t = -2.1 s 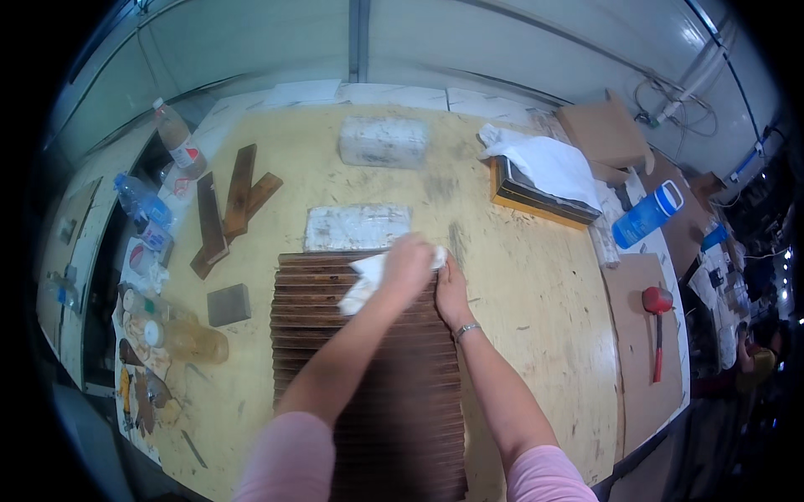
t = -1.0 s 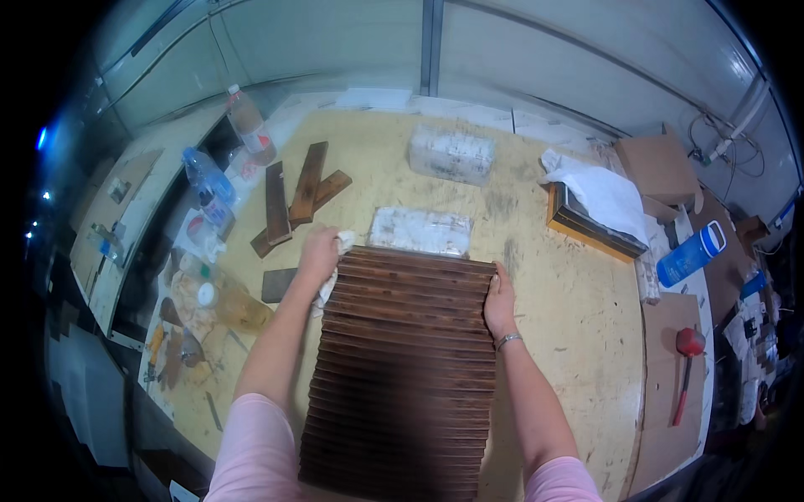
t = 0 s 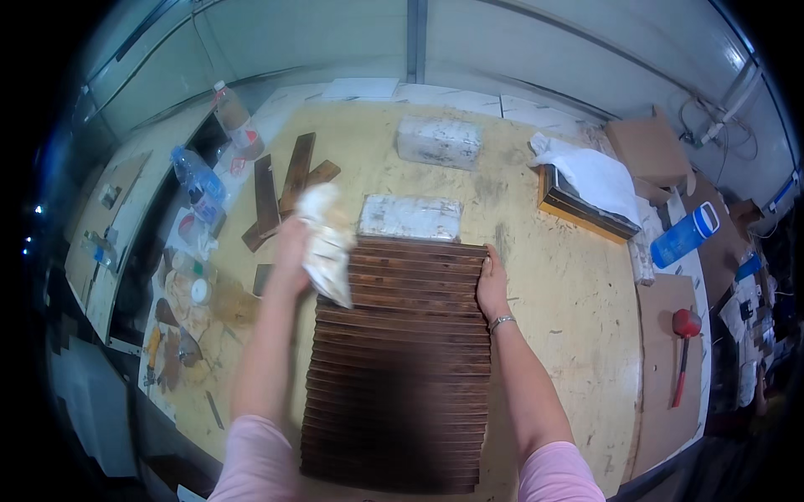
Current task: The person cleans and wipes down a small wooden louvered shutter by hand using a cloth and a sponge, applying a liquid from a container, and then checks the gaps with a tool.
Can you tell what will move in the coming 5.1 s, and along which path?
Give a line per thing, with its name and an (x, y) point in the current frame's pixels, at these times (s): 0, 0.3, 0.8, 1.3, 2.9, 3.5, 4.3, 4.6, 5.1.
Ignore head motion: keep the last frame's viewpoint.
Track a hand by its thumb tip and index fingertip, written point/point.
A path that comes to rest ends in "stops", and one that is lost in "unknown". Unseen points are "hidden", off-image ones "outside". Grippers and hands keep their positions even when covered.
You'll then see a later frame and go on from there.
stained white cloth: (324, 246) (447, 286) (432, 288) (341, 280) (398, 249) (425, 251) (394, 244) (339, 238) (352, 242)
left hand: (321, 228)/(332, 221) (462, 288)/(469, 259) (436, 285)/(446, 267) (347, 275)/(354, 264) (432, 259)/(448, 250) (452, 261)/(469, 257) (424, 241)/(428, 234) (359, 240)/(364, 235) (377, 242)/(383, 239)

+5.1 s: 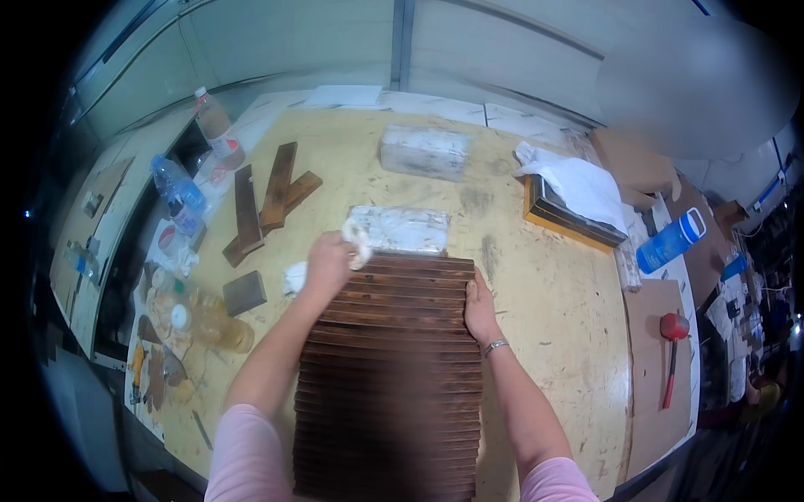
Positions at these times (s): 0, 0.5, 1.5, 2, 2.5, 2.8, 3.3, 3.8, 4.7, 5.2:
stained white cloth: (332, 257) (372, 258) (396, 317) (345, 359) (339, 357) (403, 357) (392, 359) (339, 358) (334, 345) (291, 340)
left hand: (358, 257)/(364, 253) (390, 263)/(396, 256) (427, 326)/(437, 324) (360, 344)/(361, 331) (379, 345)/(385, 340) (436, 347)/(442, 341) (419, 345)/(424, 340) (352, 340)/(359, 332) (339, 356)/(352, 340) (299, 353)/(308, 336)
right hand: (471, 280)/(472, 265) (468, 281)/(469, 265) (467, 279)/(463, 264) (472, 343)/(481, 322) (466, 344)/(474, 324) (462, 346)/(465, 330) (462, 346)/(466, 328) (460, 343)/(464, 324) (461, 347)/(471, 324) (471, 342)/(473, 321)

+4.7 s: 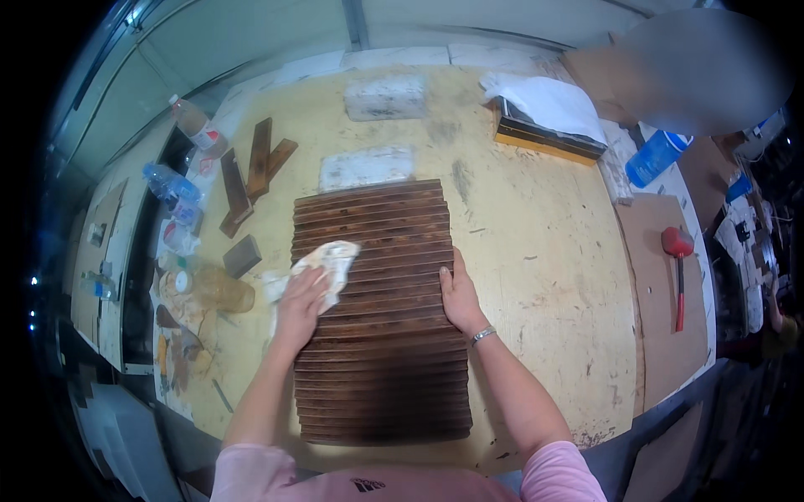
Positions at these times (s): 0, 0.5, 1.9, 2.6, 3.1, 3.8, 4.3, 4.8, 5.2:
stained white cloth: (314, 279) (279, 283) (363, 323) (271, 389) stops
small yellow sponge: (201, 361) (201, 361) (201, 361) (203, 368) (248, 337) (282, 313) (339, 311) (474, 292) (428, 305)
left hand: (330, 295)/(339, 278) (294, 300)/(301, 282) (388, 322)/(397, 313) (204, 377)/(201, 373) (257, 347)/(247, 331) (283, 318)/(289, 304) (335, 314)/(342, 300) (450, 291)/(463, 282) (399, 305)/(412, 292)
right hand: (444, 269)/(452, 248) (453, 264)/(453, 244) (453, 295)/(459, 272) (467, 287)/(471, 267) (460, 291)/(464, 269) (447, 296)/(454, 273) (447, 295)/(454, 273) (430, 334)/(458, 294) (433, 331)/(460, 291)

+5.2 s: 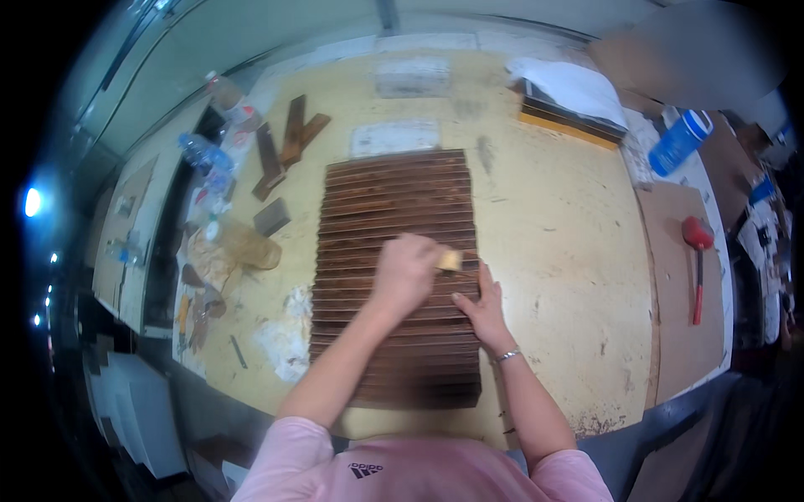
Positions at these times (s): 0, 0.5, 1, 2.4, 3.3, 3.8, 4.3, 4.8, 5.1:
stained white cloth: (285, 336) (285, 336) (286, 351) (426, 259) (355, 284) (418, 278) (307, 279) (368, 278) (437, 280)
small yellow sponge: (448, 260) (269, 281) (231, 296) stops
left hand: (421, 263)/(434, 251) (267, 292)/(263, 276) (307, 346)/(305, 320) (445, 277)/(467, 259) (359, 290)/(364, 275) (425, 283)/(435, 268) (320, 279)/(322, 261) (397, 286)/(405, 274) (448, 284)/(459, 275)
right hand: (453, 296)/(482, 260) (459, 295)/(482, 257) (461, 283)/(484, 252) (457, 282)/(478, 253) (455, 282)/(476, 254) (461, 281)/(476, 255) (465, 279)/(480, 253) (457, 307)/(480, 275) (461, 306)/(480, 275)

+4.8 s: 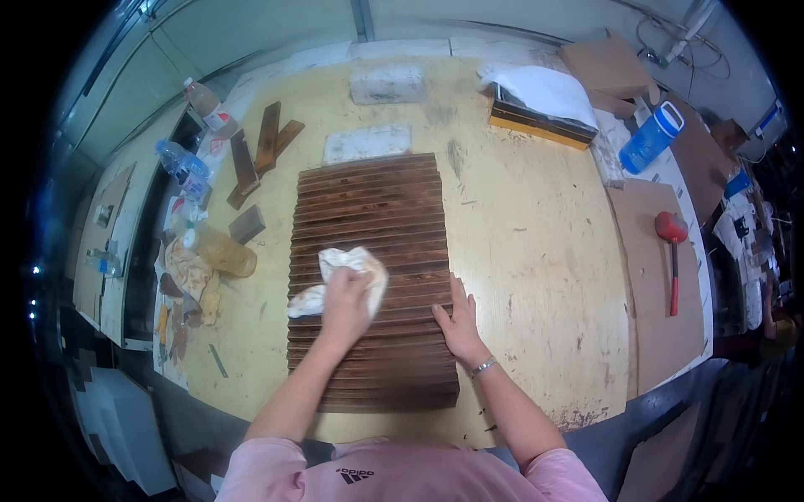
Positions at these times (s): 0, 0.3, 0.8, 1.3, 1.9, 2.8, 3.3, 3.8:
stained white cloth: (344, 281) (411, 280) (296, 291) (417, 272) (340, 282) (324, 323) (424, 312) (379, 309)
left hand: (372, 289)/(380, 277) (423, 286)/(433, 277) (300, 299)/(307, 287) (432, 290)/(445, 279) (350, 297)/(362, 286) (345, 319)/(349, 299) (421, 341)/(439, 328) (381, 313)/(385, 289)

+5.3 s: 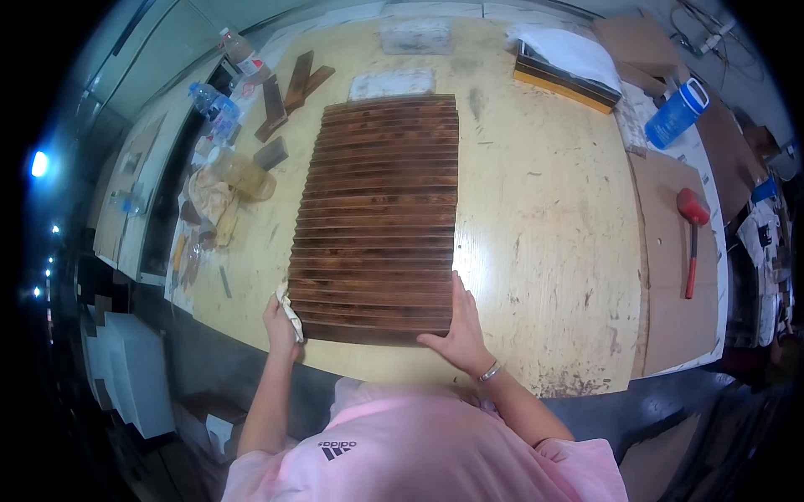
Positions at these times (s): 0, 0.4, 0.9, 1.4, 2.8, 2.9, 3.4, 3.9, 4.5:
stained white cloth: (289, 314) (395, 289) (384, 291) (375, 292) (402, 258) (404, 260) (391, 262) (356, 264) (303, 250)
left hand: (283, 301)/(288, 287) (411, 299)/(423, 283) (399, 301)/(410, 287) (392, 302)/(398, 290) (428, 273)/(436, 268) (425, 276)/(435, 268) (414, 274)/(426, 266) (376, 273)/(384, 265) (294, 234)/(290, 217)
right hand: (421, 335)/(460, 272) (426, 333)/(462, 270) (424, 333)/(457, 275) (423, 332)/(459, 276) (440, 291)/(458, 263) (442, 292)/(462, 264) (441, 293)/(461, 267) (443, 291)/(462, 260) (438, 246)/(460, 224)

